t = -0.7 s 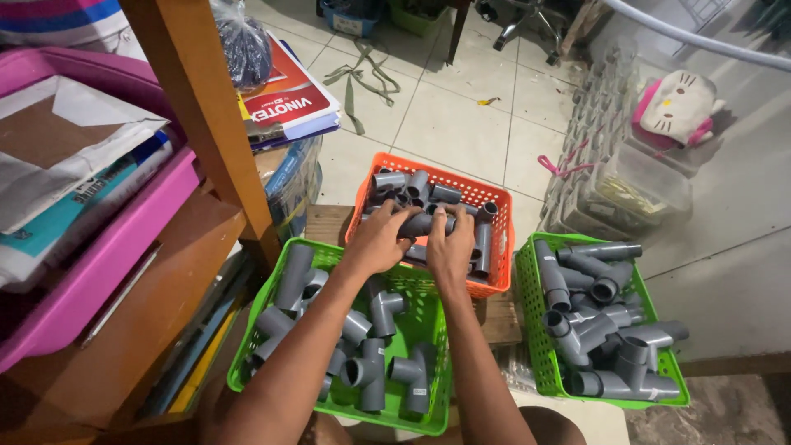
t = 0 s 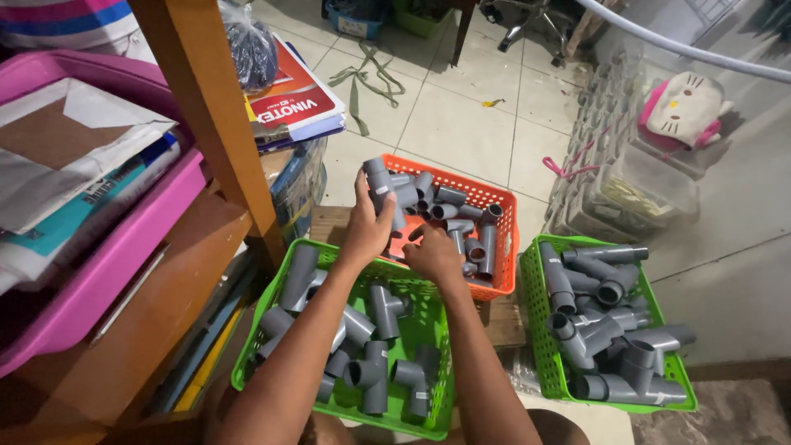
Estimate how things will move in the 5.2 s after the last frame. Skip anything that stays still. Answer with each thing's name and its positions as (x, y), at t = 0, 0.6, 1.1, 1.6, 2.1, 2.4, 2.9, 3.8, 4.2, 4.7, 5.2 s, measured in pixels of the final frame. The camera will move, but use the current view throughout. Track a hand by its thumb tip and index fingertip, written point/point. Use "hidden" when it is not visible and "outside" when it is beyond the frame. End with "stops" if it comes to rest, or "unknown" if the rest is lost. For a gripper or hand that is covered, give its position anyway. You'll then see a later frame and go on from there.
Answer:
large grey PVC tee fitting: (386, 194) (386, 196) (396, 210) (397, 212) (398, 207) (401, 204) (420, 218) (410, 213) stops
small grey PVC pipe fitting: hidden hidden hidden hidden hidden hidden hidden hidden hidden (425, 230) (462, 210)
left hand: (393, 196)/(364, 170) (395, 194)/(365, 158) (392, 203)/(386, 174) (394, 207)/(391, 176) (396, 197)/(379, 175) (396, 200)/(373, 165) (397, 208)/(388, 185) (407, 212)/(386, 182) (403, 211)/(383, 181) (401, 208)/(380, 182) (399, 204)/(385, 185)
right hand: (407, 247)/(411, 240) (407, 238)/(415, 228) (449, 210)/(435, 216) (449, 211)/(435, 224) (416, 217)/(442, 197) (390, 239)/(444, 191) (436, 236)/(437, 189) (439, 227)/(450, 213) (415, 236)/(422, 225) (416, 237)/(420, 235) (473, 216)/(477, 210)

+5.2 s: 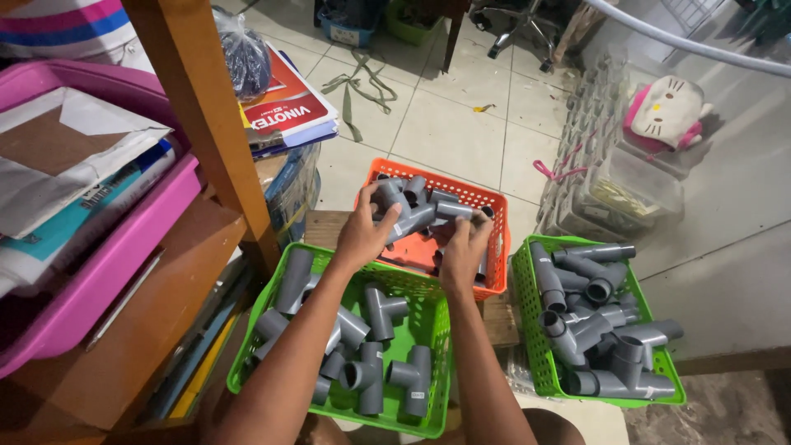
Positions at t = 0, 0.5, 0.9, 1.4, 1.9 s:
small grey PVC pipe fitting: (454, 211) (436, 223) (433, 226) (433, 226) hidden
small grey PVC pipe fitting: hidden (403, 246) (404, 243) (443, 213) (447, 224)
right hand: (464, 217)/(469, 211) (435, 225)/(441, 213) (393, 256)/(403, 241) (455, 215)/(451, 215) (468, 214)/(453, 219)

